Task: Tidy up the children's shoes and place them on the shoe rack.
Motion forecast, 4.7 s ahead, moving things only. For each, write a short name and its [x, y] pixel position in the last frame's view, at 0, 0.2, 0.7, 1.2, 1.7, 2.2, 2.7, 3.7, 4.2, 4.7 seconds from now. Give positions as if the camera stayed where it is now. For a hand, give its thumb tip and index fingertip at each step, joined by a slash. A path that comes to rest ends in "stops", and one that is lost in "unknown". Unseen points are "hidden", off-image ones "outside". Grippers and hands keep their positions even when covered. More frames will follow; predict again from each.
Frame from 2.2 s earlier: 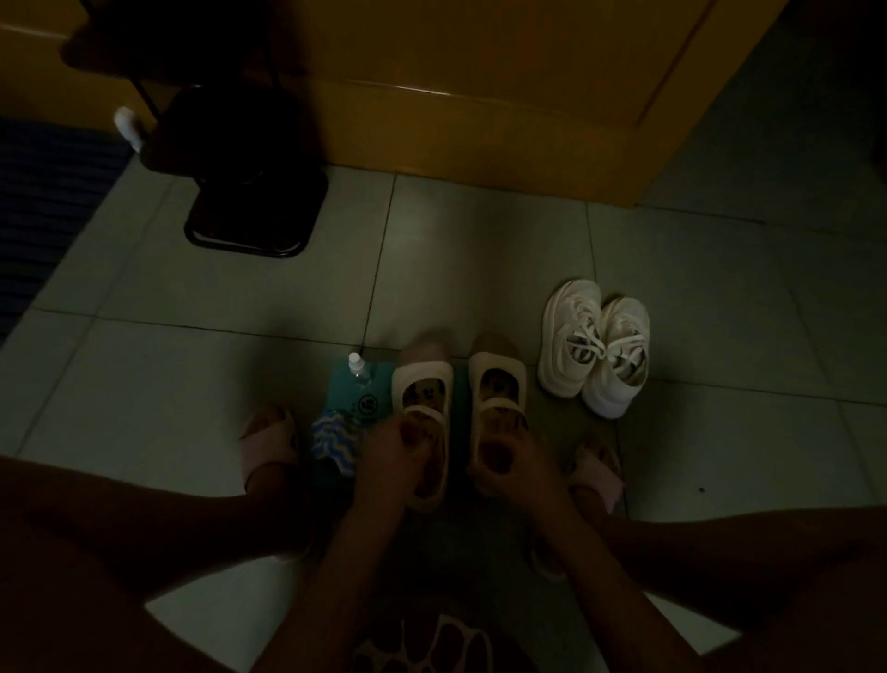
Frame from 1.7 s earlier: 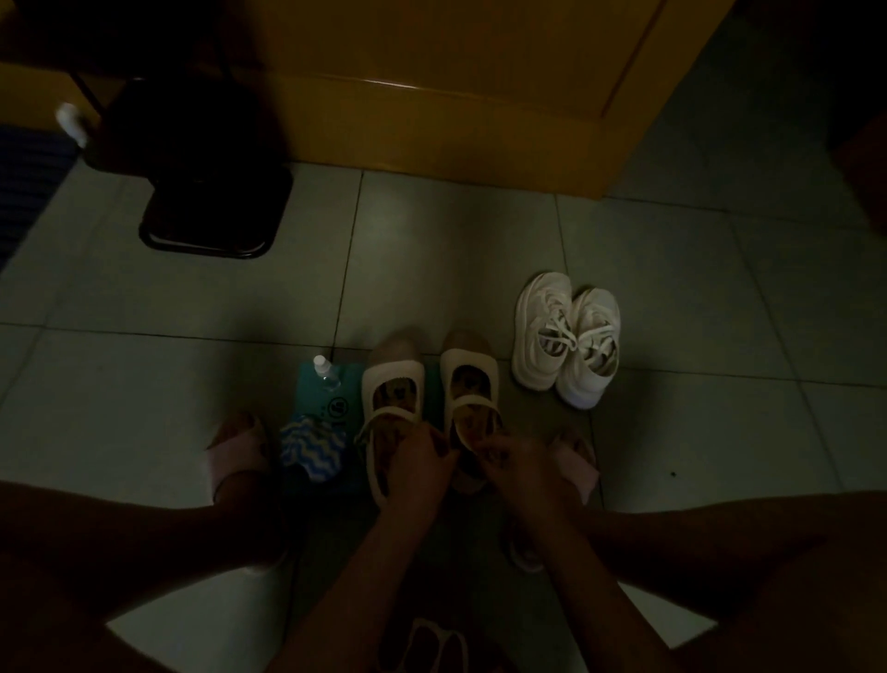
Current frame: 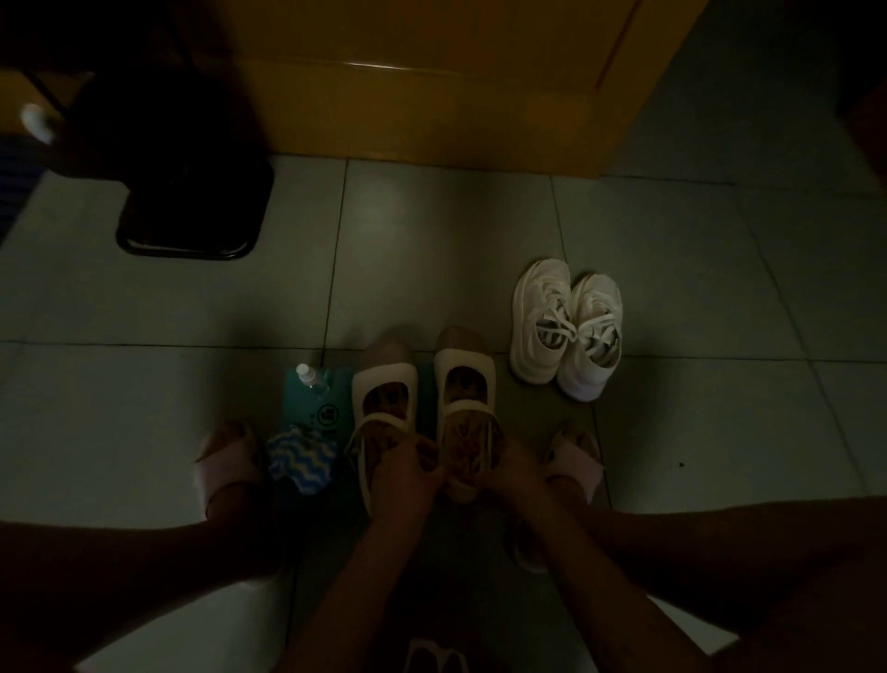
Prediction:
white children's strap shoe: [385, 416] [385, 416] [385, 416] [385, 416] [386, 421] [387, 420] [390, 418] [395, 416] [399, 416] [403, 395]
left hand: [441, 457]/[435, 443] [444, 457]/[435, 443] [445, 457]/[434, 445] [444, 453]/[433, 433] [382, 445]/[344, 432] [426, 470]/[353, 418] [409, 458]/[356, 418] [425, 440]/[360, 416] [413, 442]/[369, 423] [390, 410]/[378, 393]
right hand: [462, 473]/[477, 448] [469, 465]/[481, 467] [463, 453]/[480, 443] [464, 452]/[485, 448] [468, 443]/[486, 418] [446, 448]/[487, 417] [435, 453]/[481, 409] [442, 452]/[483, 411] [447, 456]/[486, 413] [451, 437]/[489, 391]

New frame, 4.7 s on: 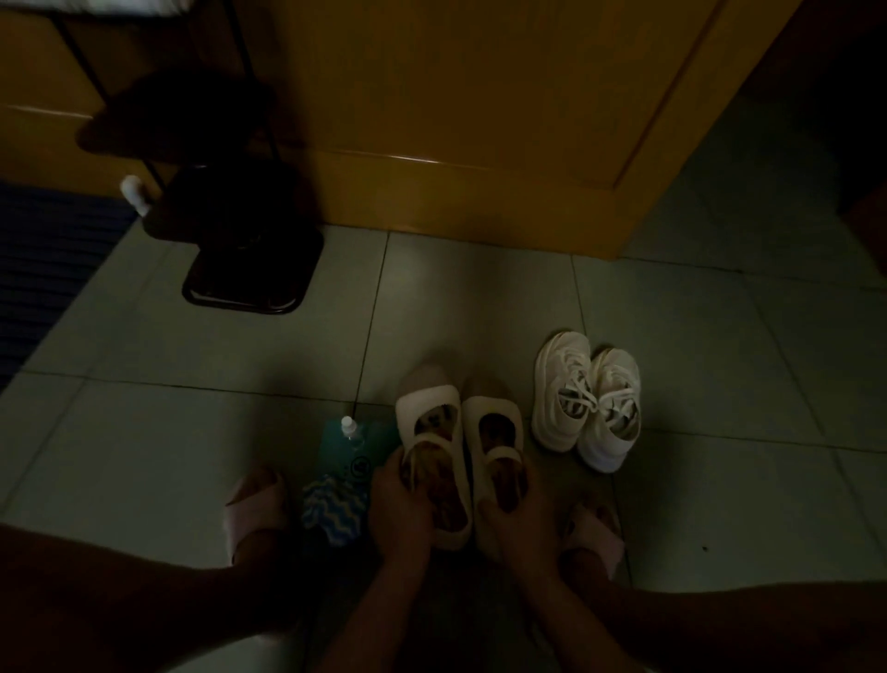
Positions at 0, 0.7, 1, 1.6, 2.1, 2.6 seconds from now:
white children's strap shoe: [432, 452] [310, 241] [180, 190] [137, 136] [139, 129] [129, 118]
white children's strap shoe: [496, 458] [398, 251] [264, 193] [195, 122] [200, 126] [189, 116]
left hand: [422, 466]/[411, 449] [294, 266]/[267, 227] [156, 207]/[130, 177] [124, 136]/[101, 122] [127, 107]/[122, 127] [154, 136]/[109, 117]
right hand: [479, 498]/[516, 454] [370, 293]/[430, 241] [234, 229]/[293, 173] [168, 135]/[217, 93] [151, 113]/[230, 101] [156, 162]/[205, 121]

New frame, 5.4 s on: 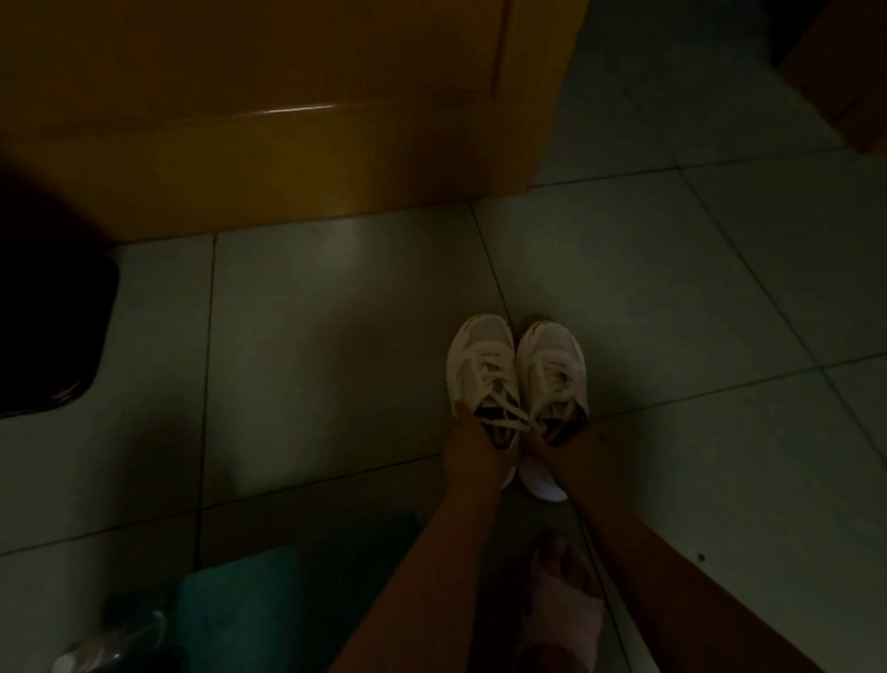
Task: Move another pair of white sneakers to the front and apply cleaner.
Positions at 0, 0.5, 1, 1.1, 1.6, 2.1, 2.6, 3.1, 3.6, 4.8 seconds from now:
white lace-up sneaker: hidden [485, 391] [482, 395] [482, 396] [482, 394] [444, 377] [270, 505] outside outside outside
white lace-up sneaker: hidden [554, 400] [554, 405] [553, 405] [552, 404] [524, 382] [404, 473] [381, 638] [364, 671] outside
small clear spray bottle: [111, 649] [111, 649] [111, 649] [111, 649] [111, 649] [111, 649] [111, 649] [111, 649] [111, 649] [93, 611]

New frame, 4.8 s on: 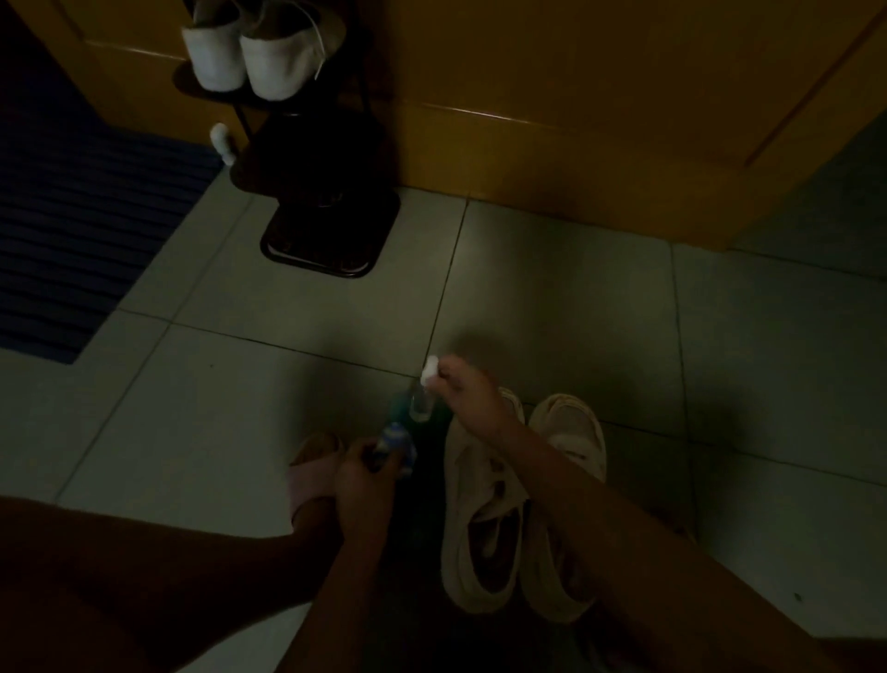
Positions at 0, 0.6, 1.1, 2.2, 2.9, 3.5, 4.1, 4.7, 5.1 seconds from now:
small clear spray bottle: [425, 389] [518, 340] [493, 361] [482, 368] [501, 345] [484, 362] [548, 358] [594, 376] [622, 405]
blue and white striped rag: [392, 450] [421, 352] [422, 367] [416, 376] [416, 380] [418, 379] [430, 378] [440, 376] [443, 379]
left hand: [401, 446]/[391, 455] [422, 351]/[421, 354] [424, 367]/[421, 374] [419, 375]/[417, 382] [418, 378]/[416, 388] [418, 377]/[416, 384] [428, 377]/[423, 384] [442, 374]/[436, 380] [445, 376]/[440, 380]
right hand: [429, 372]/[427, 379] [501, 306]/[504, 348] [467, 356]/[488, 375] [459, 373]/[472, 375] [476, 327]/[481, 352] [461, 361]/[478, 377] [523, 348]/[535, 370] [571, 367]/[587, 390] [607, 387]/[615, 421]

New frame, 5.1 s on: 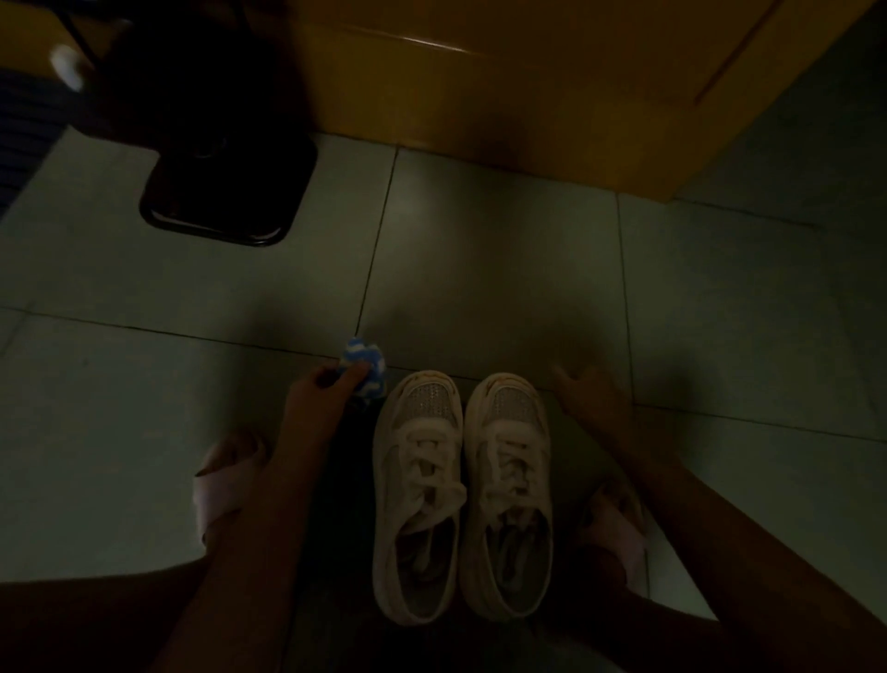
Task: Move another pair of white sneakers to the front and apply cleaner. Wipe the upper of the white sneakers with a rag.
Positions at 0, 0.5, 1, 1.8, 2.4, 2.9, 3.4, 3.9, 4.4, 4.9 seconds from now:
small clear spray bottle: [567, 379] [496, 346] [355, 345] [336, 410] stops
blue and white striped rag: [362, 369] [352, 366] [262, 342] [365, 333] [485, 361] [515, 366] [560, 429] [535, 370] [576, 445] [462, 358]
left hand: [366, 364]/[361, 368] [356, 363]/[351, 372] [271, 328]/[276, 339] [355, 313]/[366, 329] unknown
right hand: [550, 361]/[560, 397] [472, 341]/[487, 342] [341, 362]/[339, 359] [358, 349]/[354, 310] [477, 377]/[480, 361] [511, 372]/[510, 377] [555, 442]/[555, 444] [534, 376]/[529, 366] [565, 444]/[563, 438] [517, 419]/[545, 386]

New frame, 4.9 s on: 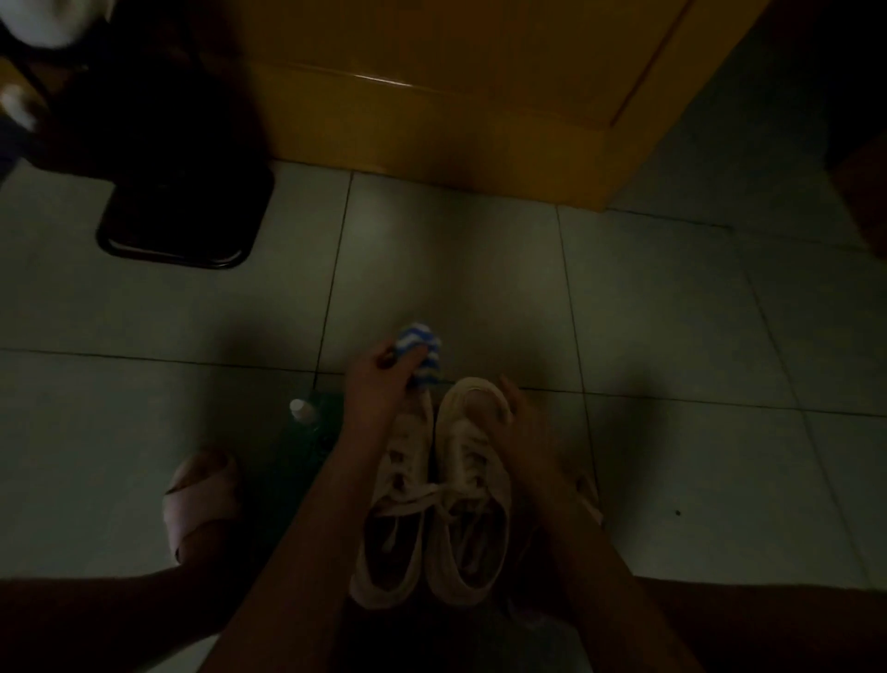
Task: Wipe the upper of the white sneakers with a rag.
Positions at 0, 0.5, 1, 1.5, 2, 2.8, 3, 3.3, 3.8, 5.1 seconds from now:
white lace-up sneaker: [470, 490] [467, 487] [492, 488] [498, 489] [504, 492] [507, 494] [510, 495] [512, 495] [507, 490] [486, 513]
blue and white striped rag: [416, 354] [441, 344] [509, 372] [508, 396] [497, 362] [494, 411] [495, 432] [500, 460] [492, 506] [495, 449]
left hand: [422, 347]/[420, 347] [446, 341]/[448, 335] [503, 369]/[501, 371] [497, 401]/[500, 383] [488, 360]/[493, 358] [482, 420]/[482, 401] [483, 442]/[485, 427] [492, 472]/[490, 455] [480, 519]/[478, 491] [487, 422]/[498, 436]
right hand: [468, 404]/[493, 375] [452, 437]/[507, 391] [484, 439]/[514, 405] [502, 441]/[529, 413] [494, 447]/[522, 412] [500, 441]/[522, 410] [509, 441]/[527, 413] [512, 438]/[531, 412] [502, 435]/[528, 410] [511, 435]/[503, 411]

